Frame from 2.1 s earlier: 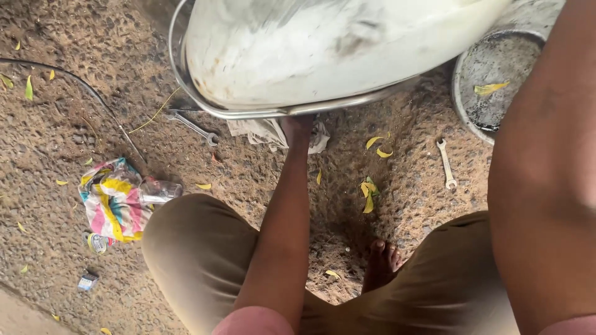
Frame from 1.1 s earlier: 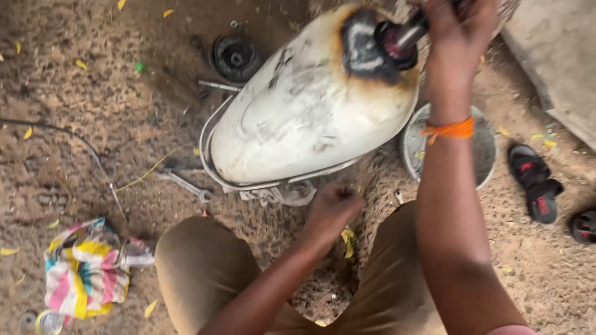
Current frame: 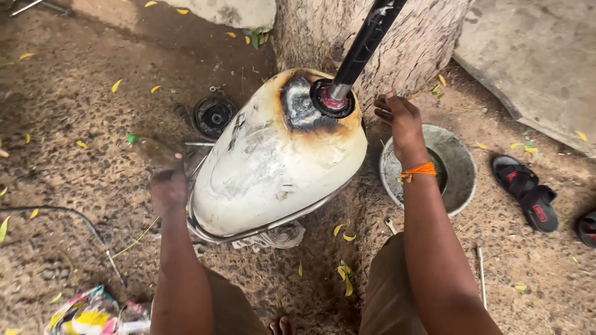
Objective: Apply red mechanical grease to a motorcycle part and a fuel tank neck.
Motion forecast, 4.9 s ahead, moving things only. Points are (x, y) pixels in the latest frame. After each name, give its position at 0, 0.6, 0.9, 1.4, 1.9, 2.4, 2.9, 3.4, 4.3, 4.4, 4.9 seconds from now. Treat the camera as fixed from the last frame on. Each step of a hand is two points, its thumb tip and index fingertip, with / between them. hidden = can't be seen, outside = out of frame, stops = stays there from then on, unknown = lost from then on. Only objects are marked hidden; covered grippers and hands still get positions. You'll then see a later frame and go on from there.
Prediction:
clear plastic cup of red grease: (135, 318) (135, 318) (135, 318) (135, 318) (158, 321) (100, 291) (276, 212) (349, 186) (347, 187) (342, 185) (343, 197)
left hand: (180, 156)/(173, 174) (185, 153)/(167, 150) (122, 181)/(98, 185) outside (161, 301)/outside (123, 270)/(68, 304) (270, 252)/(243, 187) (347, 226)/(361, 139) (345, 222)/(354, 141) (347, 220)/(347, 141) (352, 231)/(356, 155)
right hand: (392, 94)/(381, 98) (360, 222)/(345, 213) (281, 263)/(274, 261) (290, 260)/(289, 255) (325, 238)/(327, 227) (291, 249)/(293, 230) (360, 273)/(370, 259) (419, 189)/(451, 172) (415, 149)/(424, 131) (420, 145)/(421, 130) (390, 151)/(394, 126)

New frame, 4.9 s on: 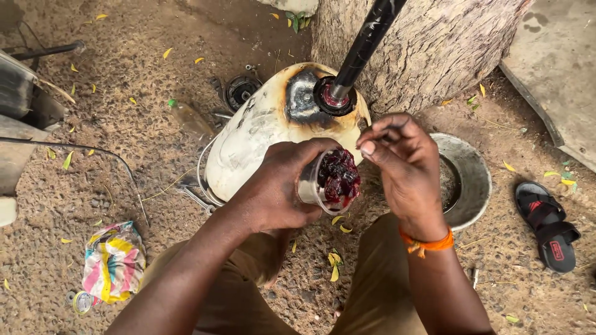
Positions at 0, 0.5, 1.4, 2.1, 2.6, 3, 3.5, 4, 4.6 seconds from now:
clear plastic cup of red grease: (328, 181) (330, 184) (313, 161) (310, 123) (310, 127) (309, 141) (314, 148) (303, 108) (296, 109)
left hand: (324, 208)/(337, 145) (325, 214)/(338, 149) (307, 191)/(321, 122) (298, 146)/(314, 86) (298, 149)/(315, 88) (301, 169)/(315, 105) (307, 183)/(323, 117) (275, 113)/(282, 76) (281, 79)/(286, 78)
right hand: (369, 146)/(376, 126) (380, 132)/(371, 112) (383, 139)/(396, 107) (343, 135)/(354, 120) (351, 121)/(365, 117) (358, 112)/(361, 95) (368, 117)/(353, 97) (370, 127)/(363, 79) (348, 154)/(357, 142)

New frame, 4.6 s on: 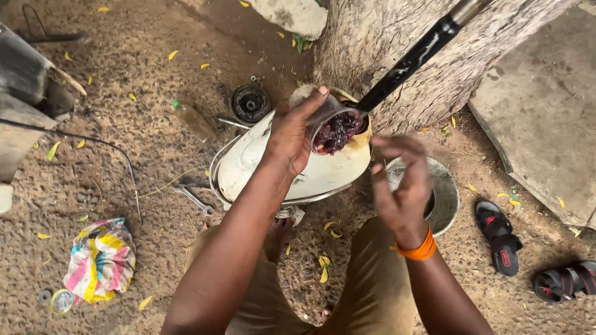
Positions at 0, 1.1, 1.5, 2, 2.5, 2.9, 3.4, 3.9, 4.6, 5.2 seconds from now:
clear plastic cup of red grease: (326, 119) (318, 115) (300, 115) (302, 121) (305, 121) (311, 120) stops
left hand: (321, 92)/(319, 91) (319, 93)/(307, 89) (298, 90)/(284, 87) (300, 96)/(293, 91) (303, 97)/(300, 90) (310, 98)/(304, 90) (311, 98)/(305, 90) (313, 100)/(306, 93) (316, 100)/(309, 92) (315, 98)/(305, 91)
right hand: (376, 163)/(388, 152) (385, 185)/(390, 169) (403, 142)/(408, 130) (387, 139)/(391, 118) (385, 139)/(398, 111) (393, 130)/(403, 107) (413, 136)/(410, 97) (396, 135)/(409, 111) (392, 134)/(414, 109) (406, 121)/(405, 98)

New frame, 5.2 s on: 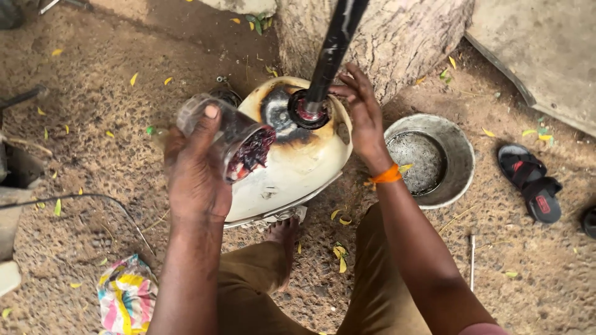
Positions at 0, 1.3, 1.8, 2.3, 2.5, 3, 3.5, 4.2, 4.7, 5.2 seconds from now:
clear plastic cup of red grease: (226, 136) (211, 130) (204, 129) (203, 128) (201, 127) (199, 129) (197, 129) (206, 130) (215, 128) (223, 127)
left hand: (210, 113)/(203, 104) (195, 111)/(188, 104) (189, 109)/(182, 104) (189, 108)/(181, 104) (187, 109)/(179, 104) (186, 108)/(179, 104) (181, 109)/(176, 104) (184, 107)/(193, 100) (181, 105)/(193, 104) (187, 106)/(200, 108)
right hand: (350, 95)/(347, 65) (325, 153)/(322, 118) (326, 132)/(328, 106) (318, 140)/(336, 108) (314, 144)/(333, 109) (278, 154)/(308, 113) (319, 147)/(324, 120) (311, 157)/(316, 140) (259, 181)/(248, 172) (255, 173)/(240, 166)

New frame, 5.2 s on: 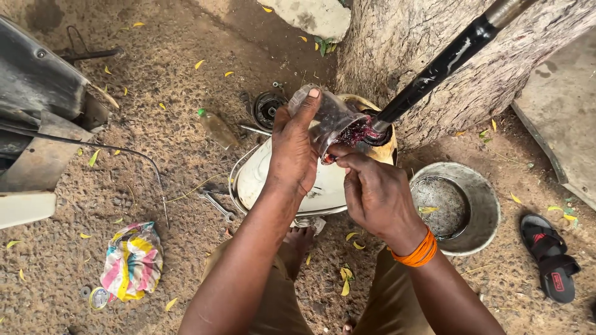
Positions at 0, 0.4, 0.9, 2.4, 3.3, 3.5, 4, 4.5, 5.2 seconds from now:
left hand: (312, 95)/(310, 100) (313, 94)/(311, 98) (314, 95)/(313, 97) (315, 95)/(314, 99) (303, 98)/(310, 101) (304, 98)/(311, 100) (301, 100)/(302, 104) (299, 96)/(300, 103) (308, 99)/(305, 99)
right hand: (350, 168)/(348, 158) (358, 157)/(360, 147) (361, 159)/(365, 151) (365, 162)/(371, 158) (380, 163)/(393, 150) (383, 168)/(396, 154) (401, 145)/(415, 123) (358, 163)/(359, 147) (352, 175)/(349, 158)

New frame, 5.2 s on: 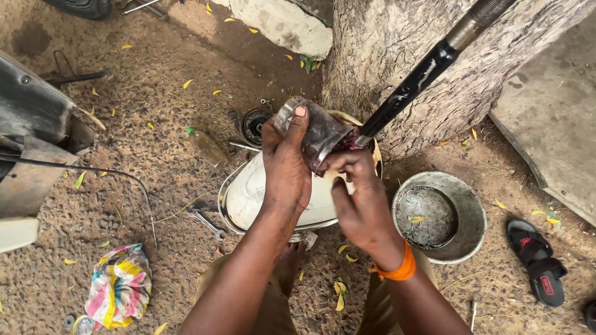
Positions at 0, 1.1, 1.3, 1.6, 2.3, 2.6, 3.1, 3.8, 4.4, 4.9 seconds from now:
clear plastic cup of red grease: (313, 133) (319, 132) (315, 129) (295, 119) (280, 105) (276, 104) (299, 90) (291, 151) (286, 109) (290, 115)
left hand: (296, 111)/(293, 111) (296, 109)/(298, 110) (292, 107)/(291, 108) (279, 97)/(277, 99) (259, 85)/(258, 89) (257, 85)/(257, 89) (286, 74)/(282, 79) (282, 149)/(273, 145) (279, 104)/(270, 109) (281, 111)/(271, 117)
right hand: (340, 182)/(336, 165) (353, 177)/(346, 167) (374, 185)/(376, 165) (395, 174)/(400, 158) (329, 188)/(342, 153) (354, 157)/(362, 151) (371, 151)/(371, 145) (393, 104)/(373, 104) (388, 67)/(359, 87) (363, 81)/(348, 91)

